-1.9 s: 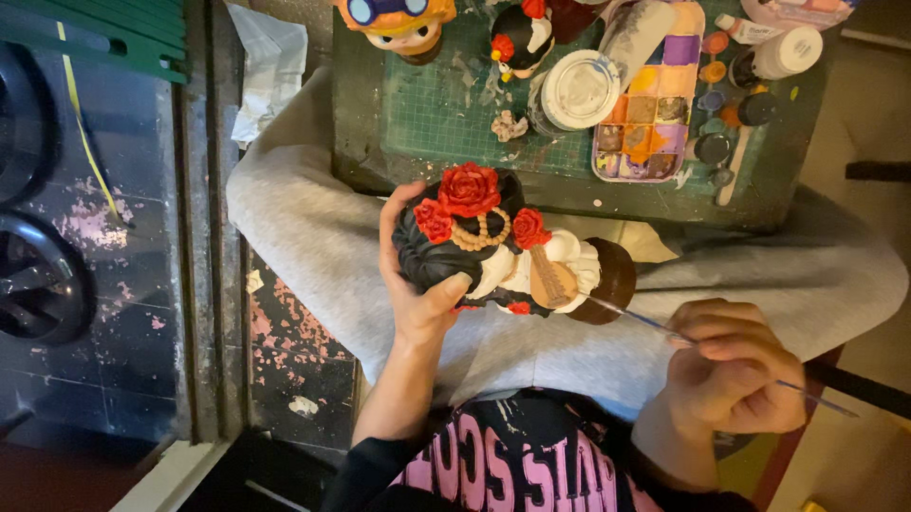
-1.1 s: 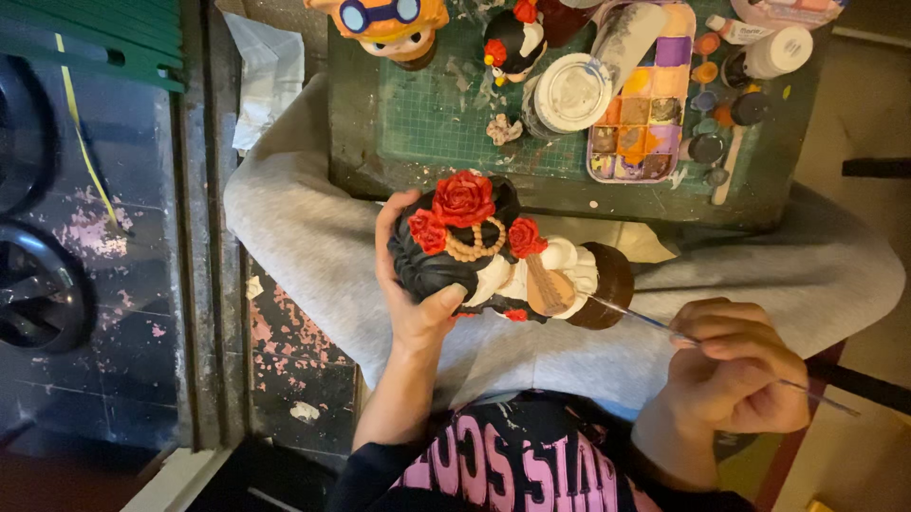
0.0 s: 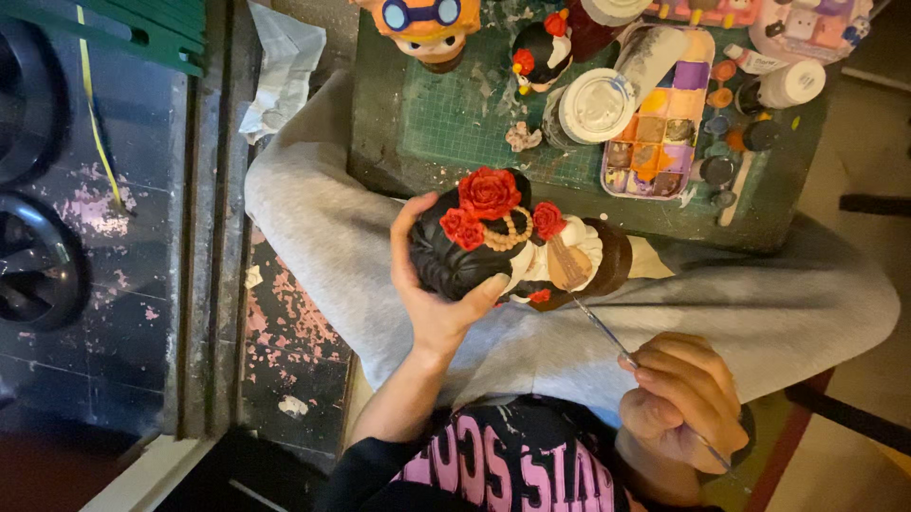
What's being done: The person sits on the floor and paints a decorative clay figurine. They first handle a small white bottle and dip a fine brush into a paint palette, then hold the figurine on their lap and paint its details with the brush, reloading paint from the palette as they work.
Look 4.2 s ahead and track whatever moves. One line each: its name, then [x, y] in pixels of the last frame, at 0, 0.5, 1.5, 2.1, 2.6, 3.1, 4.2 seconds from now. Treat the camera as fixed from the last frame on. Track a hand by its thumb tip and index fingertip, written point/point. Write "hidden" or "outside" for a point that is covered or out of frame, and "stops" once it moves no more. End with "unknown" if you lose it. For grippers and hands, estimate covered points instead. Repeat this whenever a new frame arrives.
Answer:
left hand: [503, 277]/[432, 195] [519, 289]/[437, 211] [516, 291]/[435, 211] [512, 290]/[432, 211] [511, 289]/[431, 208] [512, 281]/[433, 202] [512, 281]/[434, 201]
right hand: [670, 388]/[653, 365] [646, 384]/[639, 349] [631, 369]/[627, 345] [639, 374]/[636, 356] [623, 379]/[625, 357] [636, 377]/[636, 348] [634, 364]/[629, 350]

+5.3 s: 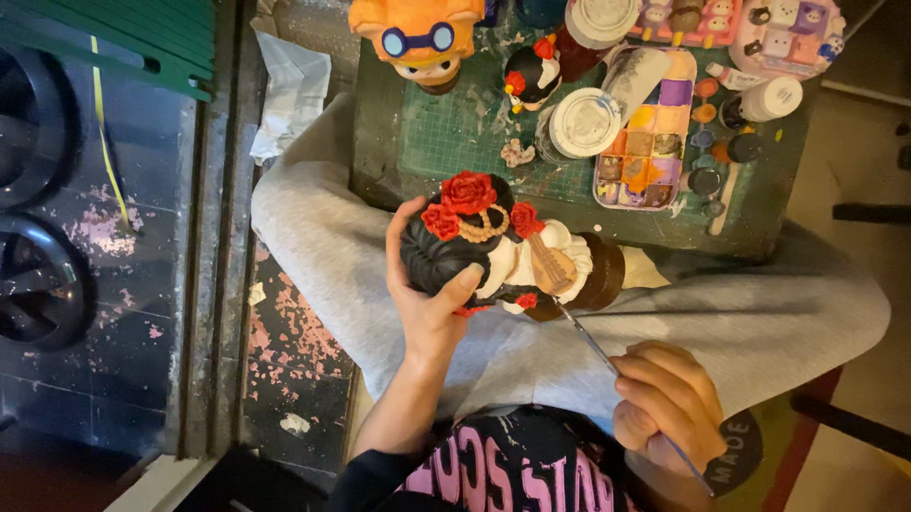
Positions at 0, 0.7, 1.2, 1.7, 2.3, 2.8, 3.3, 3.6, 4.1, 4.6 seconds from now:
figurine with red roses: [498, 253] [499, 253] [499, 253] [501, 255] [501, 258] [501, 258] [503, 260] [500, 258] [517, 248] [514, 244]
fine blue paintbrush: [632, 393] [633, 392] [633, 392] [674, 375] [671, 367] [670, 375] [672, 369] [679, 282] [687, 184] [686, 191]
left hand: [479, 272]/[421, 198] [475, 269]/[422, 198] [475, 270]/[423, 199] [476, 276]/[425, 199] [475, 281]/[424, 200] [475, 281]/[423, 200] [479, 285]/[427, 200] [476, 285]/[429, 200] [489, 258]/[458, 191] [488, 251]/[459, 187]
right hand: [633, 389]/[627, 378] [630, 388]/[627, 370] [630, 383]/[629, 369] [686, 382]/[671, 359] [682, 369]/[672, 345] [686, 382]/[669, 357] [689, 384]/[675, 354] [801, 297]/[757, 293] [701, 179]/[684, 186] [698, 188]/[687, 192]

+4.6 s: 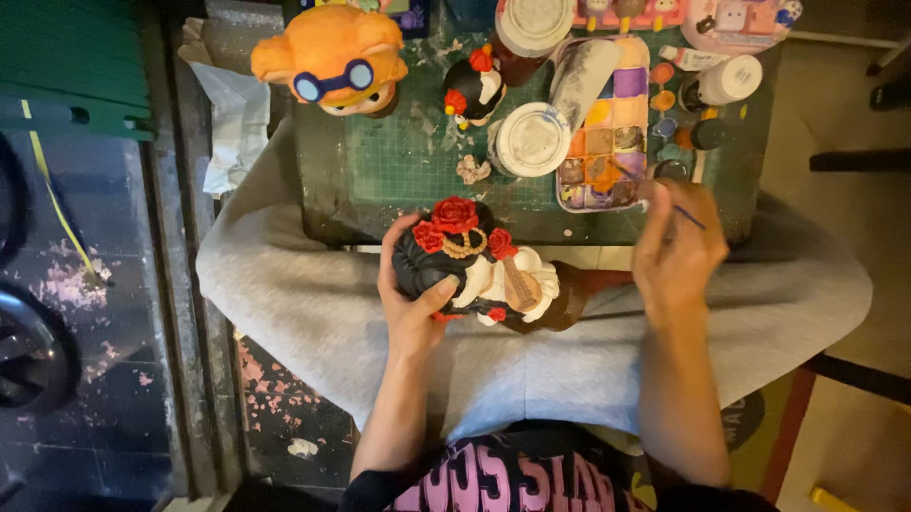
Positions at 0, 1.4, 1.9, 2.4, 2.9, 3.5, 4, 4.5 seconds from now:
figurine with red roses: [481, 269] [472, 274] [472, 272] [470, 273] [469, 275] stops
fine blue paintbrush: [652, 189] [597, 393] [600, 395] [600, 401] [601, 403] [603, 405] [604, 407] [596, 422]
left hand: [453, 282]/[416, 215] [449, 285]/[398, 223] [447, 282]/[397, 220] [443, 283]/[395, 221] [445, 287]/[393, 222] [446, 296]/[391, 227] [450, 298]/[391, 229] [458, 305]/[385, 233]
right hand: [664, 185]/[654, 190] [588, 412]/[593, 385] [593, 414]/[593, 385] [590, 412]/[593, 383] [596, 419]/[597, 385] [600, 421]/[601, 389] [600, 416]/[601, 391] [577, 424]/[583, 393]

